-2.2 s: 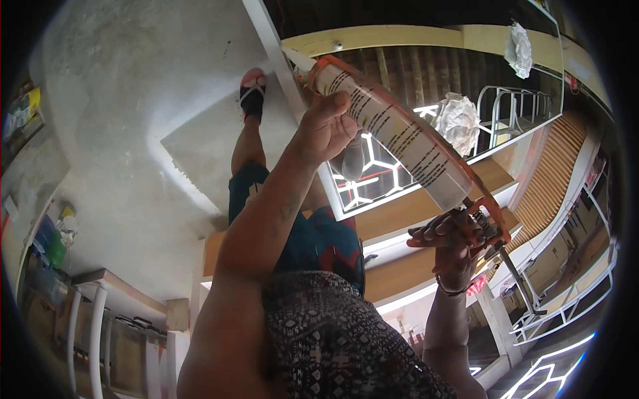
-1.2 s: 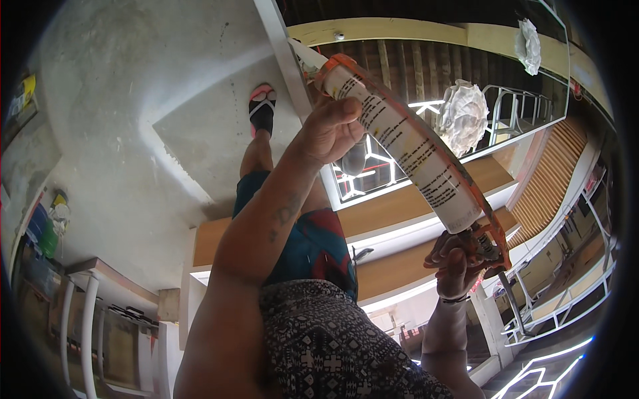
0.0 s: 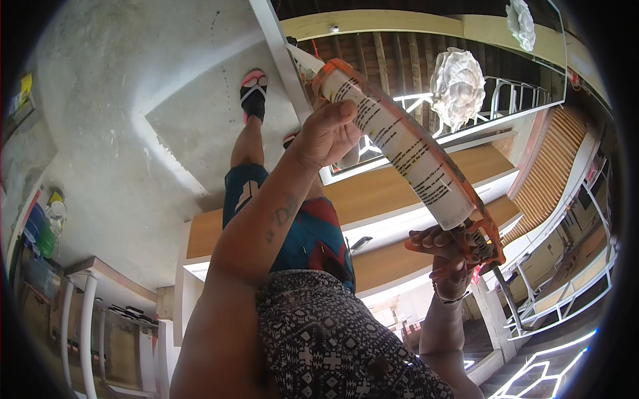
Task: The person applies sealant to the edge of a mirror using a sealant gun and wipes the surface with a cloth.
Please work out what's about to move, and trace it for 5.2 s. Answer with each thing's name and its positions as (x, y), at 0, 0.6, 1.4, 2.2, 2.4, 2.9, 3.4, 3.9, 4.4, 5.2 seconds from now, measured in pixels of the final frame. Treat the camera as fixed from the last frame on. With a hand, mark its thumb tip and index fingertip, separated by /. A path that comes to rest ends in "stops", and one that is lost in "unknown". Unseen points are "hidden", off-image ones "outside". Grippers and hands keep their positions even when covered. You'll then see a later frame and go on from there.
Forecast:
orange caulking gun with sealant tube: (407, 148) (408, 165) (404, 197) (403, 216) (403, 217) (403, 218) (402, 226) (402, 236) (400, 239) (400, 245)
left hand: (349, 109)/(362, 83) (346, 124)/(370, 103) (360, 161)/(364, 130) (356, 184)/(373, 170) (360, 183)/(374, 170) (363, 190)/(380, 172) (357, 196)/(377, 181) (369, 211)/(377, 199) (369, 215)/(374, 210) (369, 222)/(378, 216)
right hand: (458, 255)/(437, 241) (448, 257)/(434, 258) (436, 272)/(430, 281) (434, 283)/(425, 288) (439, 289)/(425, 280) (432, 281)/(425, 286) (430, 287)/(425, 291) (429, 291)/(421, 301) (426, 294)/(420, 300) (423, 297)/(424, 282)

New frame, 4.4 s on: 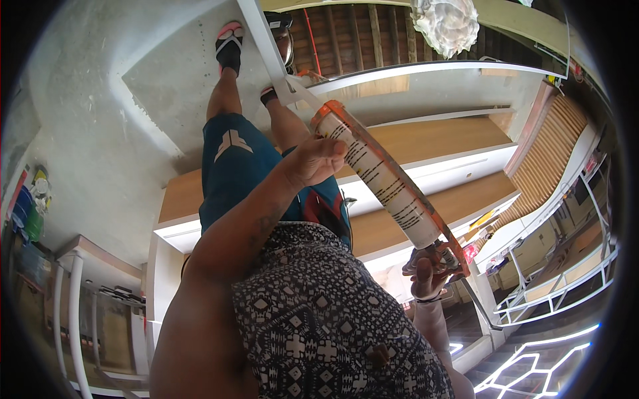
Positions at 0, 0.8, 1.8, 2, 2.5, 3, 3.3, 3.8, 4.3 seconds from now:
orange caulking gun with sealant tube: (384, 182) (384, 191) (423, 172) (422, 174) (374, 190) hidden hidden (67, 129) (72, 114)
left hand: (342, 145)/(348, 140) (342, 155)/(354, 149) (358, 129)/(387, 128) (361, 132)/(388, 132) (225, 151)/(277, 97) unknown
right hand: (419, 258)/(412, 266) (415, 263)/(416, 245) (481, 251)/(464, 263) (494, 251)/(467, 260) (468, 241)/(415, 238) (326, 106)/(326, 55) unknown

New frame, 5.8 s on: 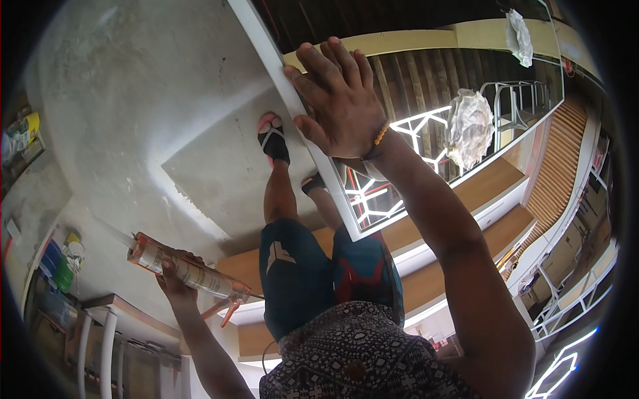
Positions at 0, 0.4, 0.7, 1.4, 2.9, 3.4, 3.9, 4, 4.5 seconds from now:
orange caulking gun with sealant tube: (188, 272) (208, 287) (220, 293) (229, 299) (385, 246) (452, 149) (453, 152) (452, 155) (444, 174)
left hand: (165, 262)/(171, 248) (183, 278)/(190, 263) (195, 286)/(202, 270) (199, 291)/(209, 276) (422, 222)/(396, 182) (490, 123)/(464, 123) (485, 135)/(462, 133) (484, 136)/(462, 135) (487, 169)/(455, 147)
right hand: (299, 117)/(294, 71) (333, 182)/(327, 142) (349, 224)/(346, 186) (369, 252)/(363, 231) (461, 155)/(487, 133) (453, 148)/(469, 129) (452, 161)/(465, 147) (450, 163)/(464, 150) (467, 158)/(482, 152)

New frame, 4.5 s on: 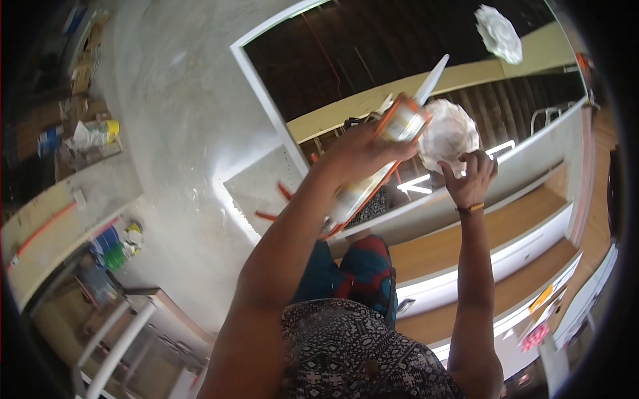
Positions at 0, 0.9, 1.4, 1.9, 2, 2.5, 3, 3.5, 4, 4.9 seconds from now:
orange caulking gun with sealant tube: (374, 165) (218, 238) (221, 236) (228, 245) (229, 246) (238, 255) (246, 266) (251, 272) (250, 272) (236, 260)
crumpled white cloth: (446, 137) (446, 137) (446, 137) (446, 137) (446, 137) (446, 137) (446, 137) (446, 137) (446, 137) (468, 146)
left hand: (408, 151)/(395, 144) (221, 224)/(227, 222) (225, 222)/(231, 217) (232, 230)/(238, 225) (233, 231)/(239, 225) (240, 241)/(245, 233) (249, 252)/(252, 240) (254, 257)/(255, 244) (254, 258)/(254, 243) (250, 247)/(247, 224)
right hand: (441, 162)/(458, 153) (254, 60)/(237, 53) (263, 76)/(247, 68) (284, 106)/(268, 97) (287, 113)/(273, 105) (314, 153)/(294, 146) (338, 209)/(322, 200) (356, 239)/(340, 229) (340, 205)/(328, 196) (439, 141)/(462, 122)

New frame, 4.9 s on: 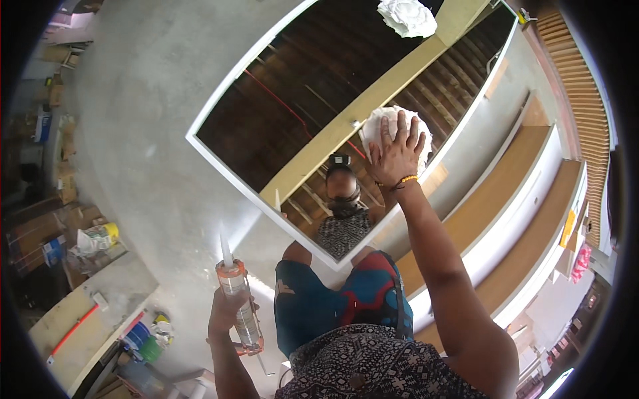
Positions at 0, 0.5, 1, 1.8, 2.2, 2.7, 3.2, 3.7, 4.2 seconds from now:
orange caulking gun with sealant tube: (241, 307) (156, 232) (117, 219) (106, 106) (160, 7) (156, 4) (141, 19) (147, 5) (146, 5)
crumpled white cloth: (395, 139) (383, 128) (418, 135) (397, 136) (394, 93) (277, 19) stops
left hand: (246, 293)/(242, 277) (163, 230)/(168, 225) (123, 207)/(127, 208) (111, 91)/(121, 93) (167, 7)/(176, 13) (168, 3)/(169, 8) (154, 15)/(159, 24) (157, 4)/(164, 15) (157, 4)/(165, 14)
right hand: (375, 146)/(388, 120) (390, 152)/(392, 136) (411, 143)/(425, 145) (387, 168)/(389, 183) (361, 164)/(357, 184) (337, 135)/(344, 142) outside outside outside

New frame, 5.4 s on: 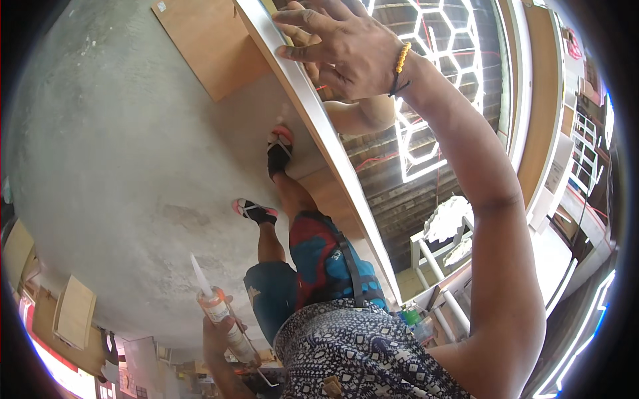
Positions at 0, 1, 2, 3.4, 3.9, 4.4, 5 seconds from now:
orange caulking gun with sealant tube: (230, 329) (218, 319) (208, 314) stops
left hand: (232, 318)/(226, 300) (220, 309)/(209, 287) (210, 301)/(199, 280) (213, 304)/(204, 284) stops
right hand: (321, 71)/(290, 50) (353, 149)/(330, 124) (356, 183)/(340, 159) (349, 201)/(335, 181) (358, 209)/(344, 191) (366, 208)/(352, 190) (370, 197)/(355, 179)

